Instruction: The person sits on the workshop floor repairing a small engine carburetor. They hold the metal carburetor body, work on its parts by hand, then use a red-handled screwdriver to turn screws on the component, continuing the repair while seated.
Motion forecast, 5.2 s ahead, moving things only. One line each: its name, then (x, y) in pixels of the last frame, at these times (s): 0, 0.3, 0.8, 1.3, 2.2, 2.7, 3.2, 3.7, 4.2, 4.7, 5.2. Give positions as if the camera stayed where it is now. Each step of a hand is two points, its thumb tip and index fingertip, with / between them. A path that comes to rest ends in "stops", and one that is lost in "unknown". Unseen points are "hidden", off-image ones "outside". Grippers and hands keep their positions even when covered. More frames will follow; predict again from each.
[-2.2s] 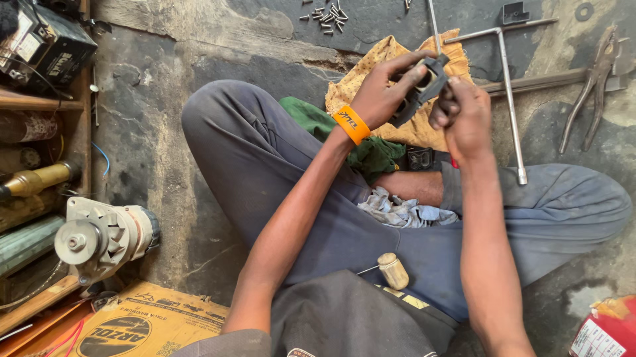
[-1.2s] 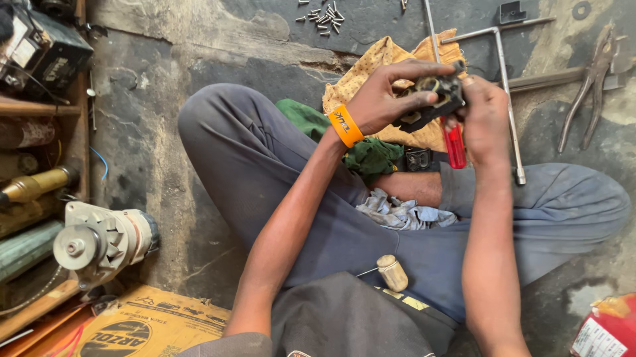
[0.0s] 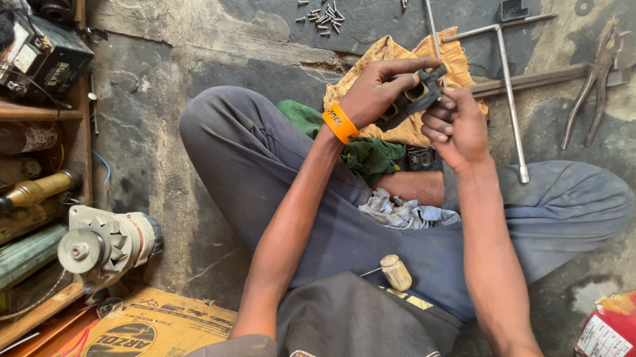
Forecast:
black carburetor body: (412, 97) (413, 99) (443, 99) (510, 42) (459, 68) (401, 83) (405, 88) (409, 93) (409, 93) (409, 91) (416, 94)
small metal screw: hidden hidden hidden hidden (476, 80) (427, 80) (418, 85) (421, 86) (427, 86) (427, 85) (437, 88)
left hand: (418, 77)/(439, 64) (416, 68)/(426, 64) (452, 79)/(469, 65) (492, 5)/(492, 2) (459, 33)/(461, 30) (404, 51)/(410, 60) (413, 57)/(412, 68) (419, 59)/(410, 71) (421, 61)/(399, 63) (422, 62)/(396, 66) (426, 67)/(399, 70)
right hand: (450, 87)/(454, 108) (443, 92)/(444, 110) (477, 87)/(478, 109) (421, 38)/(418, 20) (485, 83)/(487, 76) (432, 81)/(437, 72) (420, 89)/(425, 79) (426, 90)/(431, 78) (431, 90)/(435, 80) (430, 87)/(432, 83) (446, 80)/(438, 84)

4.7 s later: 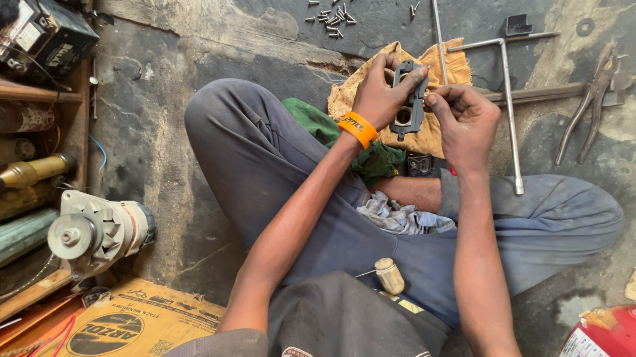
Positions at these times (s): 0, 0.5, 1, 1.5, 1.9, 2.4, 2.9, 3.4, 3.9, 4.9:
black carburetor body: (409, 99) (416, 103) (419, 104) (417, 104) (417, 103) (420, 104) (421, 104) (424, 103) (421, 97) (421, 94)
left hand: (424, 71)/(399, 73) (428, 77)/(401, 77) (433, 77)/(407, 78) (429, 72)/(403, 77) (429, 70)/(403, 76) (433, 73)/(406, 78) (434, 75)/(405, 78) (438, 78)/(411, 74) (436, 72)/(416, 62) (438, 75)/(423, 62)
right hand: (430, 96)/(433, 93) (447, 90)/(438, 94) (444, 95)/(442, 114) (439, 99)/(437, 103) (443, 95)/(439, 103) (443, 95)/(438, 115) (443, 101)/(437, 111) (442, 98)/(436, 121) (435, 99)/(429, 118) (433, 101)/(428, 122)

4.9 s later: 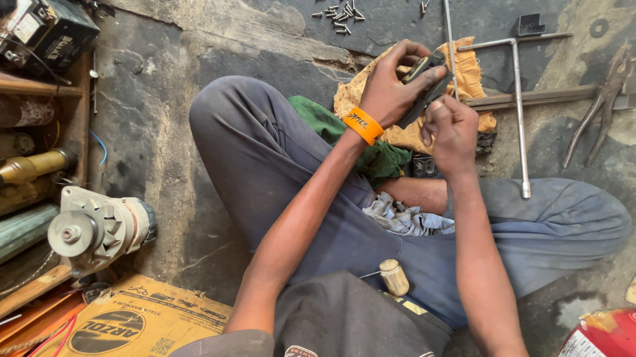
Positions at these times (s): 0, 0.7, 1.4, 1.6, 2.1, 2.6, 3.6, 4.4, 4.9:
black carburetor body: (425, 91) (431, 87) (439, 88) (441, 84) (459, 80) (500, 59) (487, 60) (377, 82) (391, 87)
small metal screw: hidden hidden hidden hidden hidden hidden hidden (399, 74) (412, 78)
left hand: (442, 72)/(428, 58) (446, 72)/(435, 55) (459, 77)/(453, 53) (457, 75)/(450, 53) (473, 78)/(467, 51) (526, 67)/(499, 20) (475, 33)/(481, 39) (379, 56)/(383, 60) (398, 57)/(393, 59)
right hand: (437, 98)/(431, 120) (443, 100)/(437, 121) (447, 106)/(440, 132) (452, 103)/(442, 129) (465, 106)/(458, 127) (522, 82)/(516, 108) (508, 67)/(511, 71) (404, 75)/(407, 68) (417, 81)/(419, 72)

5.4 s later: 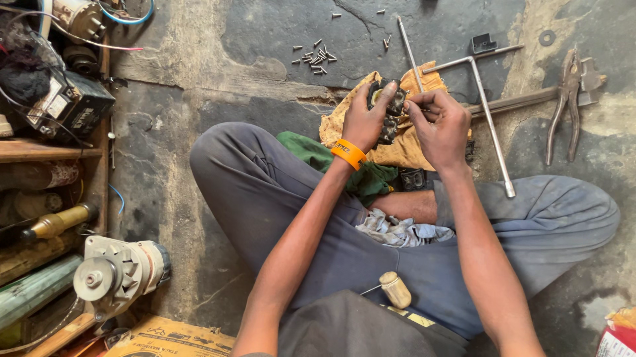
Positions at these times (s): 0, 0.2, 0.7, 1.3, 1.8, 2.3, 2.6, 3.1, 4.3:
black carburetor body: (390, 112) (390, 111) (395, 110) (400, 110) (398, 109) (398, 110) (400, 110) (403, 110) (458, 85)
left hand: (391, 85)/(383, 92) (396, 86)/(388, 91) (398, 85)/(386, 88) (404, 84)/(393, 91) (403, 85)/(391, 89) (404, 86)/(392, 92) (406, 87)/(393, 90) (411, 89)/(393, 91) (469, 73)/(454, 74)
right hand: (409, 102)/(413, 102) (409, 101)/(418, 106) (416, 106)/(418, 101) (422, 105)/(420, 96) (420, 107)/(420, 101) (422, 105)/(422, 99) (422, 108)/(424, 101) (420, 102)/(426, 110) (479, 93)/(478, 85)

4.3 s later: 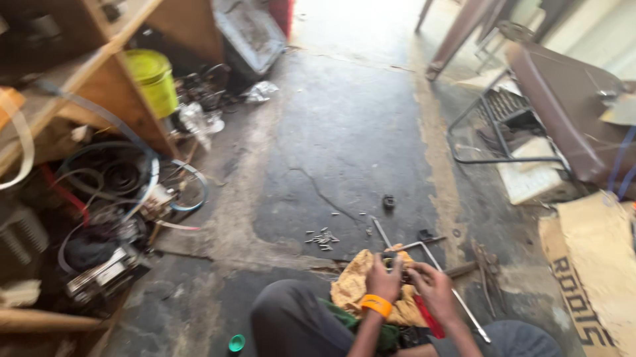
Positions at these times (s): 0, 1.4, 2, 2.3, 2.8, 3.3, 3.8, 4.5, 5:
black carburetor body: (394, 266) (475, 266) (433, 285) (397, 291) (371, 295) stops
left hand: (400, 256)/(387, 257) (487, 261)/(464, 263) (443, 271)/(422, 274) (403, 277)/(386, 280) (376, 279)/(362, 281) (380, 282)/(364, 282) stops
right hand: (410, 272)/(407, 266) (504, 273)/(500, 268) (454, 297)/(454, 288) (417, 299)/(417, 289) (388, 299)/(389, 291) (390, 299)/(393, 294) (393, 301)/(391, 292) (390, 297)/(392, 301) (402, 290)/(394, 305)

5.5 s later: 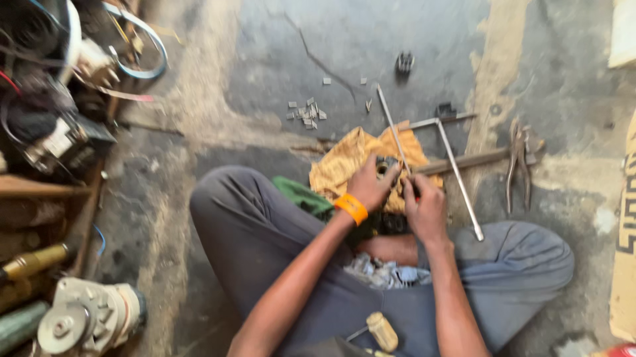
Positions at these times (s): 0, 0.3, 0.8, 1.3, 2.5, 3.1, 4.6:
black carburetor body: (389, 172) (389, 166) (392, 162) (395, 165) (402, 167) (428, 170) (371, 124)
left hand: (398, 166)/(382, 158) (400, 161)/(383, 157) (404, 160)/(387, 155) (408, 163)/(389, 158) (411, 166)/(393, 159) (434, 178)/(425, 149) (352, 107)/(355, 104)
right hand: (406, 181)/(406, 179) (408, 178)/(407, 177) (414, 174)/(410, 177) (416, 173)/(411, 179) (413, 172)/(416, 182) (443, 173)/(440, 186) (376, 129)/(376, 110)

